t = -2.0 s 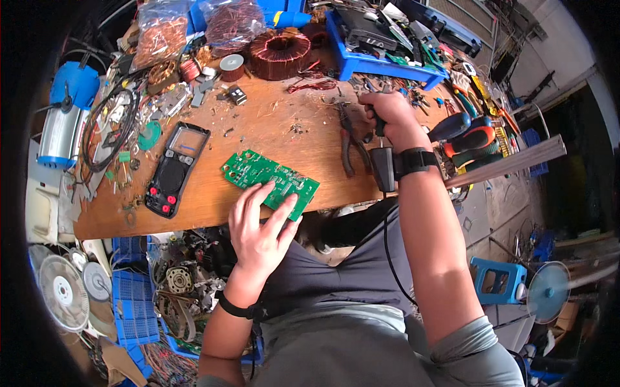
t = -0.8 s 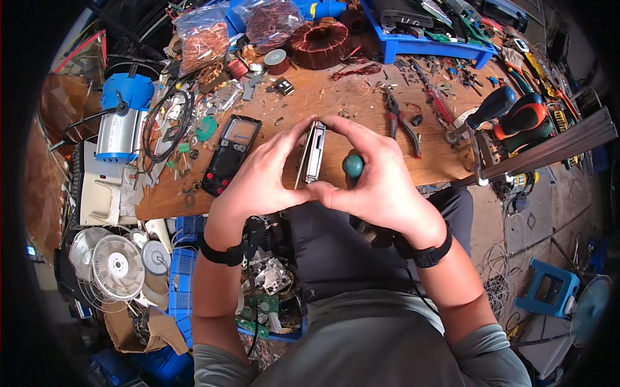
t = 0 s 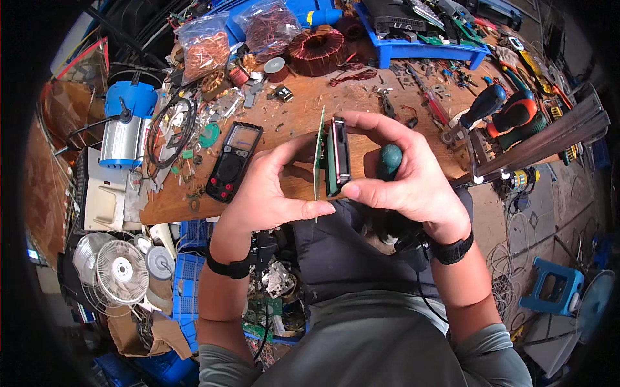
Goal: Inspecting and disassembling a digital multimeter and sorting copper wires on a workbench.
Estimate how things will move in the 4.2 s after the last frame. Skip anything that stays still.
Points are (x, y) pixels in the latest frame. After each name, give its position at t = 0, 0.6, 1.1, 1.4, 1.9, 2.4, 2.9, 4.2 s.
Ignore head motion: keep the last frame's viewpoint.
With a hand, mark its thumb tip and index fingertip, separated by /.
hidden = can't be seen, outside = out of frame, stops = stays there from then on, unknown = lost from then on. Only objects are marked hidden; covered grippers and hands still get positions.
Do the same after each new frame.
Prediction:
green circuit board: (319, 164) (350, 173) (363, 183) (368, 195) (323, 201) (320, 223) (325, 228) (356, 219)
black-framed LCD display module: (339, 153) (390, 204) (371, 190) (358, 182) (335, 167) (324, 166) (336, 168) (372, 148)
green-handled screwdriver: (388, 161) (417, 165) (416, 178) (415, 186) (414, 201) (407, 176) (422, 164) (433, 169)
left hand: (331, 212)/(324, 139) (359, 210)/(331, 138) (361, 219)/(334, 151) (366, 229)/(342, 157) (317, 216)/(338, 166) (257, 178)/(351, 176) (268, 177)/(367, 184) (333, 222)/(377, 189)
right hand: (348, 191)/(343, 126) (393, 213)/(371, 120) (401, 223)/(398, 117) (415, 236)/(398, 126) (364, 226)/(372, 132) (380, 190)/(360, 140) (382, 192)/(367, 154) (389, 191)/(396, 128)

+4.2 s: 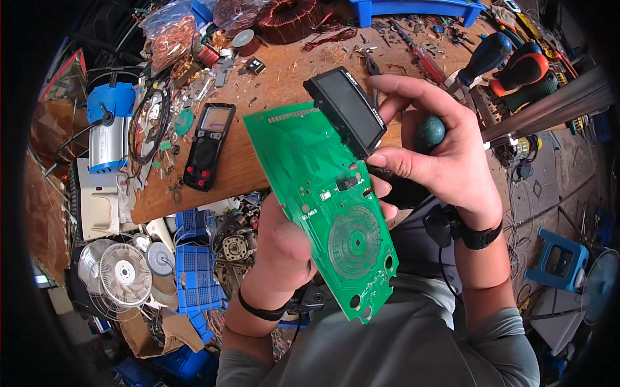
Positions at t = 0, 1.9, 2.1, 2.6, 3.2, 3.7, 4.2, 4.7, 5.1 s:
green circuit board: (327, 205) (387, 217) (376, 214) (298, 195) (294, 215) (314, 203) (316, 188) (317, 214) (319, 215)
black-framed LCD display module: (347, 111) (392, 140) (387, 131) (376, 133) (403, 106) (415, 112) (388, 106) (392, 171) (382, 182)
green-handled screwdriver: (428, 134) hidden hidden (407, 151) (425, 132) (437, 137) (416, 138) hidden hidden
left hand: (289, 216)/(358, 163) (382, 246)/(358, 184) (374, 245)/(350, 178) (295, 258)/(321, 171) (228, 217)/(325, 183) (271, 203)/(330, 162) (318, 208)/(320, 149) (338, 274)/(300, 164) (330, 255)/(314, 168)
right hand: (373, 164)/(376, 85) (393, 152)/(352, 105) (370, 166)/(356, 108) (364, 181)/(356, 106) (392, 139)/(387, 79) (409, 155)/(398, 83) (367, 163)/(373, 80) (386, 235)/(379, 117) (371, 233)/(376, 141)

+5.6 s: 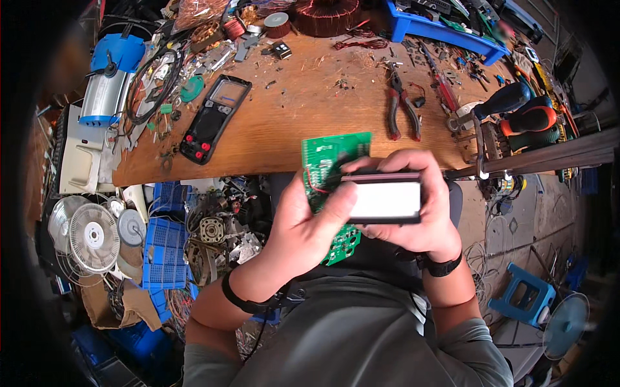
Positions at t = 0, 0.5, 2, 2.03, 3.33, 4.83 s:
green circuit board: (325, 184) (322, 183) (359, 215) (358, 215) (343, 201) (339, 153)
black-framed LCD display module: (382, 198) (372, 202) (321, 203) (320, 203) (371, 156) (268, 83)
green-handled screwdriver: hidden (410, 213) (386, 222) (385, 223) (411, 179) (400, 156)
left hand: (348, 193)/(353, 161) (372, 209)/(340, 147) (336, 222)/(354, 171) (334, 224)/(354, 171) (329, 162)/(336, 129) (253, 100)/(271, 94)
right hand: (365, 229)/(383, 168) (363, 228)/(375, 172) (355, 232)/(348, 175) (354, 231)/(348, 174) (392, 153)/(385, 154) (370, 164)/(369, 154)

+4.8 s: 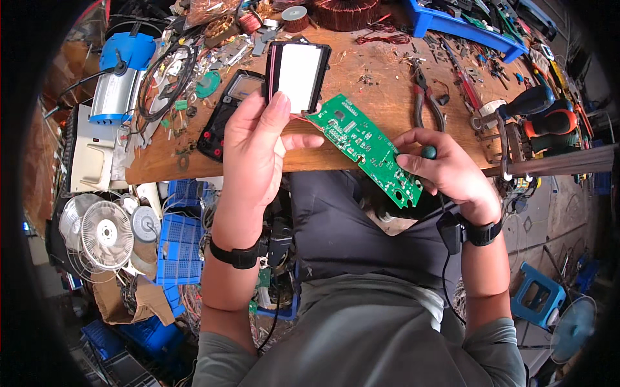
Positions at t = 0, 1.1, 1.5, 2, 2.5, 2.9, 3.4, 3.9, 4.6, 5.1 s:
green circuit board: (366, 150) (379, 142) stops
black-framed LCD display module: (296, 77) (283, 118) (290, 120) (298, 117) (306, 115) (328, 119) (348, 123) (355, 123) stops
green-handled screwdriver: (428, 155) (465, 97) (452, 96) (460, 109) stops
red and grey needle-nose pliers: (424, 94) (424, 94) (424, 94) (429, 102) (398, 200) (383, 202) (386, 212) (376, 200) (375, 198) (368, 206)
left hand: (281, 94)/(299, 88) (271, 132)/(282, 124) (278, 133)/(290, 130) (286, 130)/(298, 128) (291, 130)/(301, 127) (313, 132)/(320, 123) (339, 132)/(337, 125) stops
right hand: (399, 162)/(396, 151) (461, 119)/(467, 95) (421, 121)/(440, 118) (447, 117)/(429, 114) (442, 261)/(388, 205) (404, 244)/(391, 238) (414, 262)/(382, 231) (410, 245)/(372, 211) (404, 236)/(374, 211) (375, 234)/(385, 201)

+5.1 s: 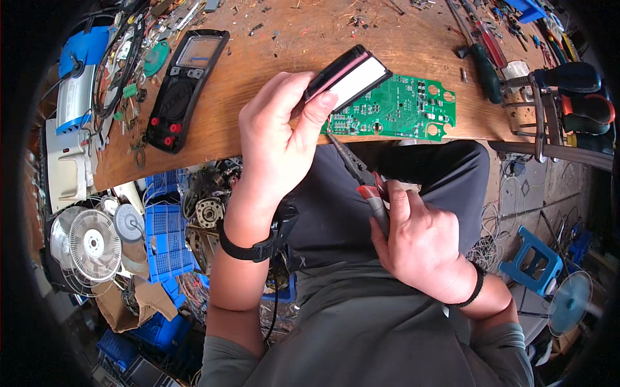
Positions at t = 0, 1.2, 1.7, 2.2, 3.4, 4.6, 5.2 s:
black-framed LCD display module: (349, 79) (341, 75) (344, 75) (288, 56) (314, 14) (259, 27) (295, 52)
red and grey needle-nose pliers: (368, 189) (368, 187) (365, 186) (454, 151) outside stops
left hand: (331, 93)/(319, 81) (325, 91)/(320, 92) (325, 87)/(322, 87) (257, 73)/(283, 56) (298, 86)/(270, 37) (224, 60)/(224, 25) (232, 70)/(215, 25)
right hand: (379, 221)/(390, 181) (407, 228)/(353, 210) (388, 224)/(384, 185) (450, 208)/(444, 152) (346, 66)/(314, 87) outside (412, 30)/(397, 22)

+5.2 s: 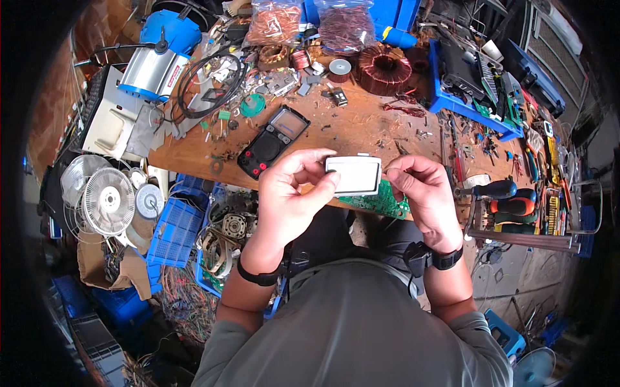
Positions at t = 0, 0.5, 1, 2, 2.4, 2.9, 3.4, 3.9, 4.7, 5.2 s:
black-framed LCD display module: (353, 176) (357, 181) (362, 185) (363, 183) (363, 182) (345, 189) (353, 185) (323, 206) (322, 169) (310, 87)
left hand: (333, 176)/(331, 154) (338, 179)/(336, 158) (341, 178)/(342, 160) (352, 184)/(365, 188) (345, 175)/(362, 175) (334, 183)/(332, 182) (344, 177)/(341, 178) (305, 210)/(299, 170) (323, 174)/(323, 154) (319, 98)/(316, 100)
right hand: (391, 176)/(388, 170) (386, 189)/(383, 187) (406, 183)/(399, 183) (367, 190)/(370, 191) (375, 187)/(397, 169) (351, 191)/(349, 188) (353, 184)/(352, 184) (340, 206)/(338, 187) (336, 159)/(338, 153) (329, 73)/(329, 71)

